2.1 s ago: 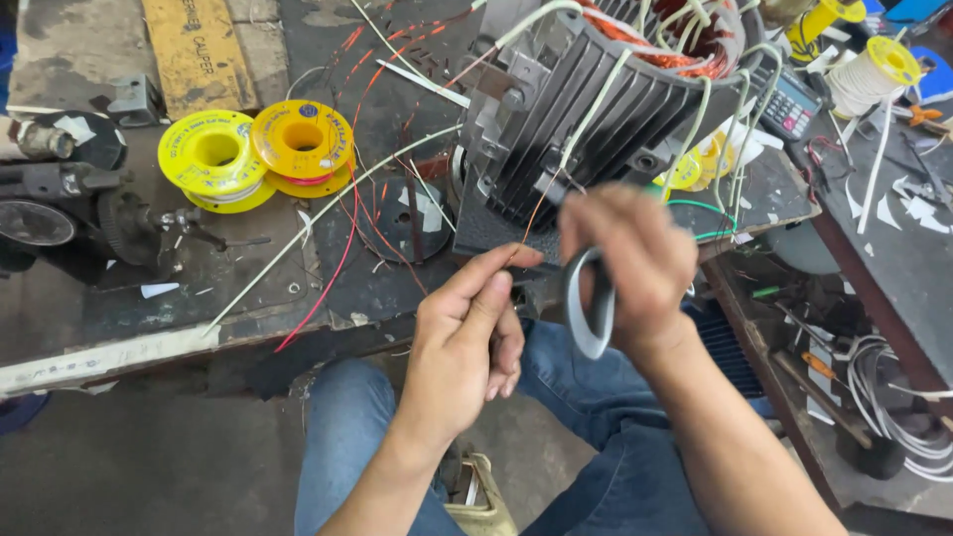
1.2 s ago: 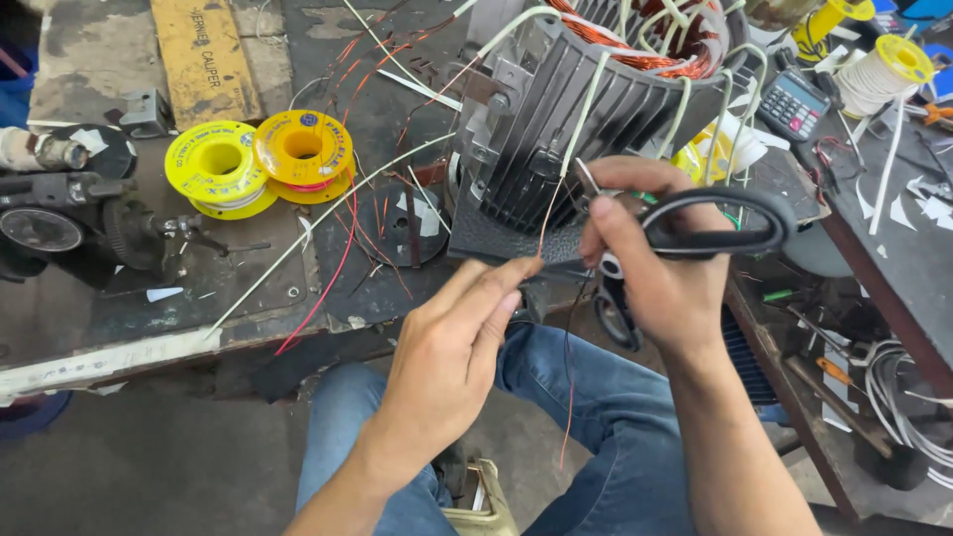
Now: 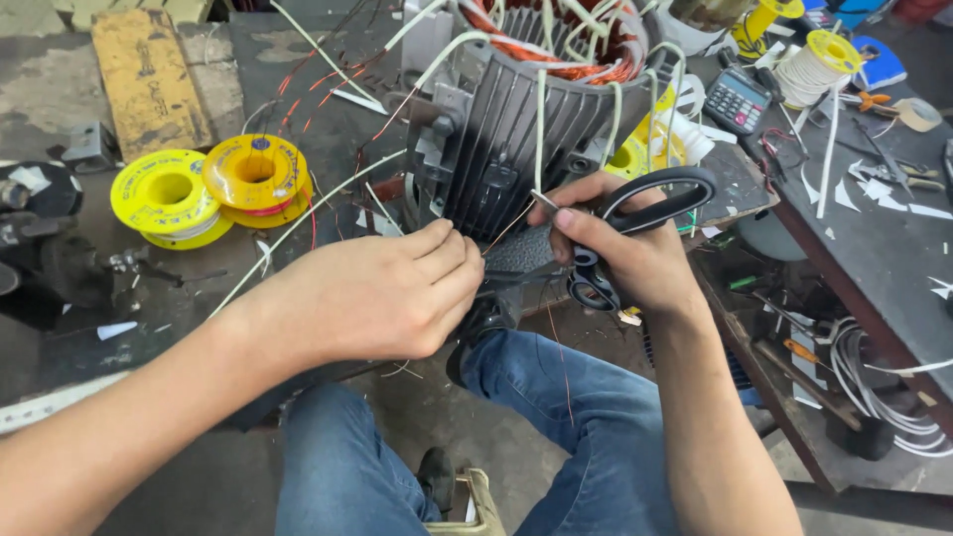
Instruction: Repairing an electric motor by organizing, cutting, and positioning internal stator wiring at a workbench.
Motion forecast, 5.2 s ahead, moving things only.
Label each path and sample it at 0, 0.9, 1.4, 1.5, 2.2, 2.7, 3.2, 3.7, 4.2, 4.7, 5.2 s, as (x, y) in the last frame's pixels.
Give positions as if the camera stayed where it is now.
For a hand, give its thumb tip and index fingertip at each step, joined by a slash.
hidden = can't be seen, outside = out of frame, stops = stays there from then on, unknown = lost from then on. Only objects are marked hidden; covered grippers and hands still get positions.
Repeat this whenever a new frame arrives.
black and grey scissors: (610, 246) (795, 363) (547, 298) (554, 275) (532, 295) (600, 251) (582, 248) (591, 254) (654, 322) (516, 301) (506, 323)
small metal scraping blade: (545, 201) (504, 219) (479, 230) (506, 187) (470, 217) (524, 181) (507, 188) (512, 208) (484, 213) (452, 217) (453, 221)
white-sleeved copper lead wire: (514, 223) (508, 218) (485, 225) (484, 220) (472, 226) (485, 221) (486, 224) (479, 207) (473, 208) (467, 208) (476, 208)
left hand: (456, 284)/(463, 268) (455, 272)/(488, 283) (438, 267)/(469, 278) (440, 271)/(471, 279) (464, 285)/(468, 290) (434, 264)/(464, 281) (495, 332)/(509, 342) (449, 269)/(462, 225) (434, 267)/(462, 237) (436, 272)/(464, 242) (439, 277)/(468, 249)
right hand: (557, 215)/(551, 212) (836, 256)/(826, 255) (504, 262)/(503, 242) (525, 202)/(527, 197) (500, 288)/(497, 244) (537, 200)/(543, 192) (509, 208)/(511, 187) (516, 225)/(510, 205) (574, 235)/(578, 229) (483, 276)/(477, 224) (471, 244)/(473, 232)

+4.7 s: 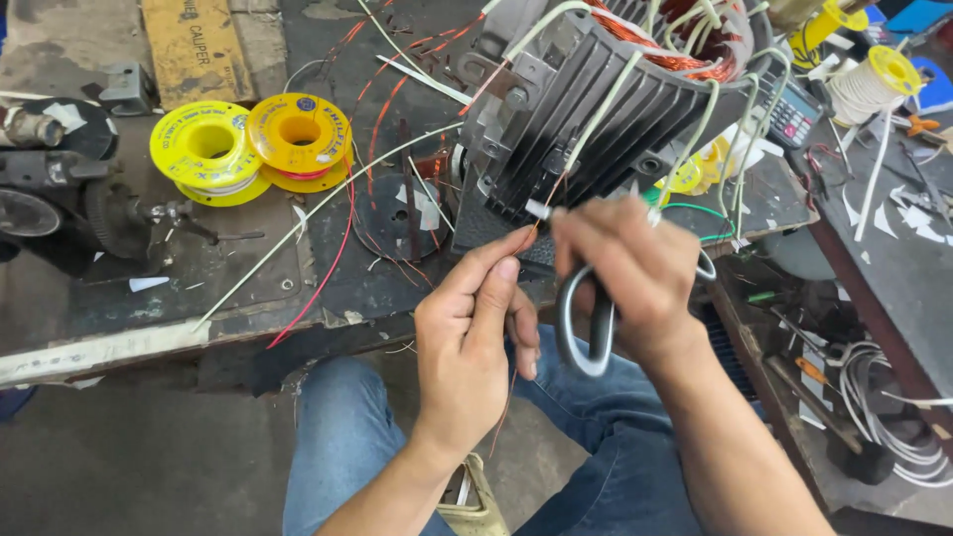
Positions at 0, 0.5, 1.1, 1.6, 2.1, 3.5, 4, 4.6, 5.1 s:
black and grey scissors: (599, 305) (581, 326) (617, 277) (613, 283) (649, 273) (599, 305) (595, 309) (607, 287) (596, 284)
small metal scraping blade: (539, 210) (535, 213) (582, 169) (569, 181) (599, 206) (550, 205) (559, 199) (568, 185) (557, 187)
white-sleeved copper lead wire: (548, 201) (554, 202) (555, 204) (553, 209) (592, 227) (545, 220) (549, 222) (546, 212) (542, 210)
left hand: (508, 265)/(536, 235) (507, 270)/(538, 243) (511, 274)/(542, 245) (495, 280)/(532, 240) (548, 327)/(577, 298) (484, 260)/(525, 271) (489, 267)/(529, 275) (532, 280)/(534, 275) (530, 280)/(533, 273)
right hand: (571, 277)/(560, 219) (551, 239)/(554, 227) (595, 190)/(601, 182) (603, 257)/(583, 214) (608, 228)/(599, 213) (570, 240)/(571, 212) (574, 233)/(578, 208) (587, 215)/(580, 206) (571, 208)/(568, 201)

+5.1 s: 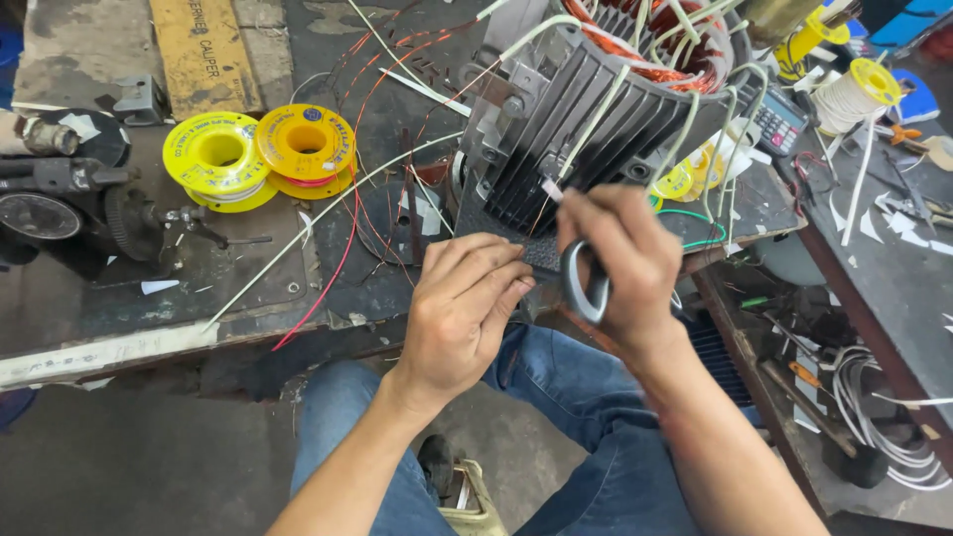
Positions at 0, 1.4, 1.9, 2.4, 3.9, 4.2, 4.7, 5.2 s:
black and grey scissors: (590, 280) (601, 289) (585, 282) (632, 250) (573, 281) (571, 299) (753, 285) (704, 273)
small metal scraping blade: (552, 191) (569, 184) (559, 182) (551, 201) (546, 176) (544, 194) (568, 205) (590, 214)
white-sleeved copper lead wire: (539, 211) (539, 212) (532, 215) (515, 170) (535, 195) (535, 198) (512, 188) (537, 156)
white-sleeved copper lead wire: (655, 182) (655, 182) (655, 182) (655, 182) (655, 182) (655, 182) (655, 182) (631, 219)
left hand: (528, 277)/(531, 270) (480, 261)/(521, 261) (478, 258)/(520, 267) (498, 208)/(490, 184) (497, 258)/(525, 226) (500, 259)/(528, 228) (463, 252)/(477, 218) (593, 223)/(567, 221)
right hand: (566, 209)/(563, 203) (581, 203)/(585, 197) (587, 242)/(569, 196) (564, 220)/(554, 171) (560, 203)/(559, 196) (557, 213)/(559, 208) (824, 211)/(823, 197) (635, 238)/(621, 234)

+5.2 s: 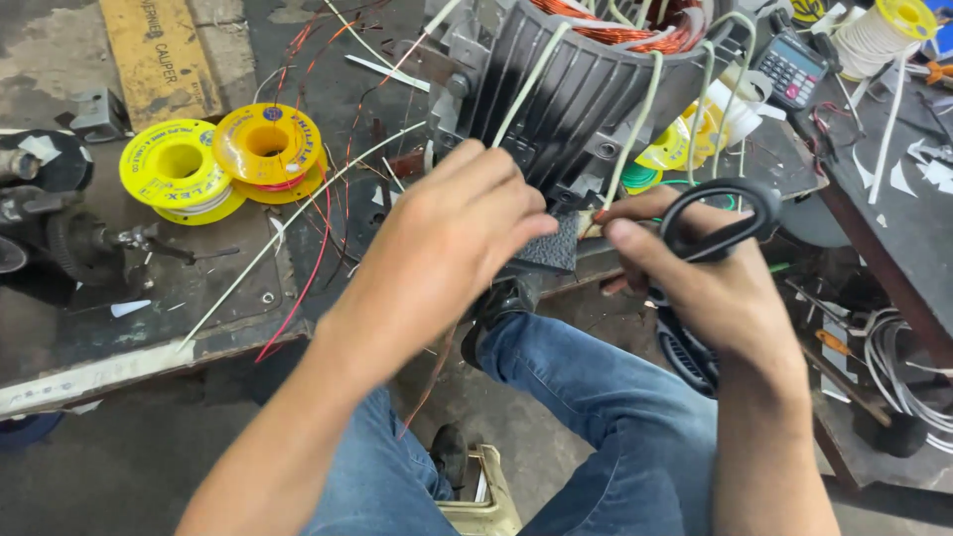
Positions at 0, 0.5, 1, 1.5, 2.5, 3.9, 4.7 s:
black and grey scissors: (692, 268) (674, 268) (680, 276) (662, 249) (613, 366) (584, 342) (583, 337)
small metal scraping blade: (556, 210) (581, 215) (584, 233) (577, 221) (530, 286) (528, 235) (536, 223)
white-sleeved copper lead wire: (493, 149) (431, 134) stops
white-sleeved copper lead wire: (603, 213) (599, 224) (605, 249) (576, 252) (540, 255) (524, 261) (527, 262)
left hand: (556, 224)/(527, 223) (588, 303)/(587, 293) (576, 309)/(565, 324) (531, 328)/(551, 323) (490, 393)/(513, 386) (438, 378)/(449, 375) (447, 389)/(463, 397)
right hand: (612, 232)/(599, 227) (585, 249)/(586, 254) (599, 261)/(608, 276) (583, 245)/(585, 244) (556, 319)/(556, 293) (552, 271)/(548, 245) (553, 245)/(555, 236)

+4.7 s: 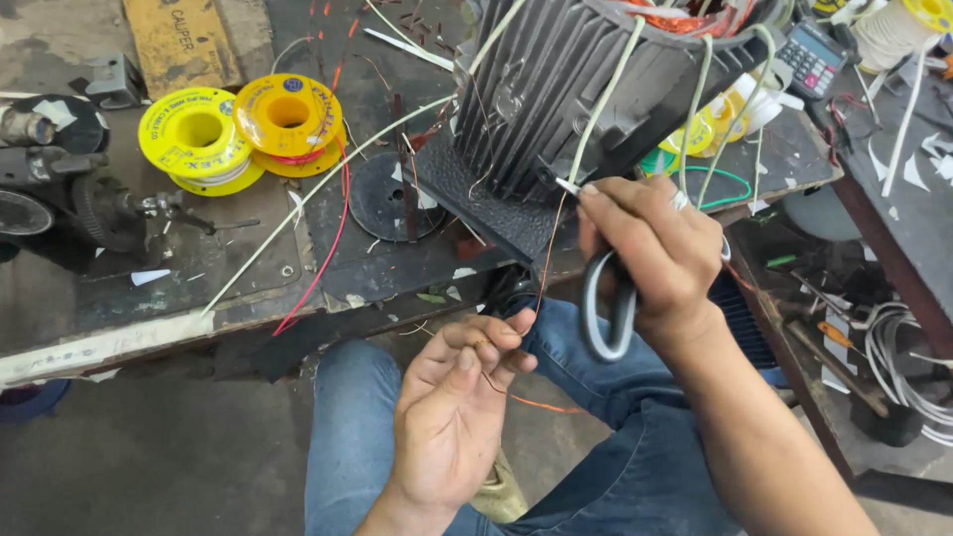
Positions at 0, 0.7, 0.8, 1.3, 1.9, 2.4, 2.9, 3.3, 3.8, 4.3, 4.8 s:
black and grey scissors: (610, 301) (592, 321) (624, 278) (657, 230) (694, 229) (675, 221) (596, 337) (586, 329) (590, 339) (649, 190) (602, 191)
small metal scraping blade: (567, 186) (523, 238) (565, 178) (582, 162) (618, 180) (580, 172) (543, 238) (526, 244) (535, 233) (536, 158) (499, 160)
white-sleeved copper lead wire: (555, 226) (544, 216) (547, 215) (555, 244) (584, 223) (587, 234) (551, 215) (544, 217) (546, 218) (516, 196) (495, 188)
left hand: (471, 351)/(488, 359) (532, 389)/(537, 351) (534, 386)/(528, 356) (552, 374)/(531, 377) (469, 335)/(514, 278) (584, 369)/(572, 331) (453, 297)/(493, 285) (454, 304)/(490, 290) (458, 304)/(497, 286) (392, 280)/(458, 283) (514, 376)/(535, 355)
right hand: (583, 208)/(586, 200) (559, 260)/(543, 245) (588, 221)/(585, 186) (579, 197)/(585, 115) (607, 195)/(599, 162) (598, 202)/(600, 137) (561, 260)/(565, 244) (546, 280)/(545, 257) (555, 277)/(557, 253) (549, 188)/(565, 109) (513, 177)/(500, 133)

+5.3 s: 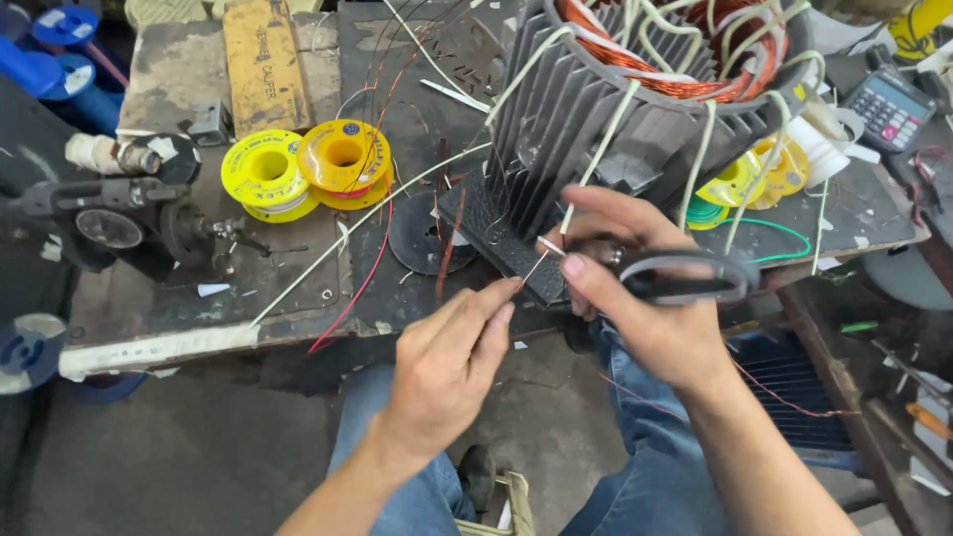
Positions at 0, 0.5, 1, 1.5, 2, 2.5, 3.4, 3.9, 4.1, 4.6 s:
black and grey scissors: (663, 278) (583, 388) (574, 388) (650, 338) (678, 290) (672, 286) (598, 357) (603, 359) (584, 379) (699, 314)
small metal scraping blade: (551, 247) (528, 293) (531, 274) (577, 246) (585, 244) (580, 242) (558, 241) (565, 241) (533, 284) (603, 232)
white-sleeved copper lead wire: (539, 261) (548, 262) (543, 257) (553, 266) (558, 273) (544, 254) (546, 276) (549, 273) (547, 260) (552, 275)
left hand: (507, 313)/(515, 282) (517, 314)/(538, 314) (509, 314)/(531, 318) (522, 327)/(542, 322) (474, 360)/(514, 327) (492, 303)/(503, 293) (491, 329)/(520, 337) (496, 334)/(528, 337) (510, 350)/(528, 341) (513, 351)/(537, 353)
right hand: (568, 266)/(570, 197) (539, 320)/(548, 307) (554, 310)/(553, 308) (589, 260)/(600, 260) (601, 259)/(595, 222) (598, 256)/(593, 241) (576, 260)/(577, 252) (581, 266)/(585, 252) (546, 313)/(554, 297) (610, 257)/(629, 216)

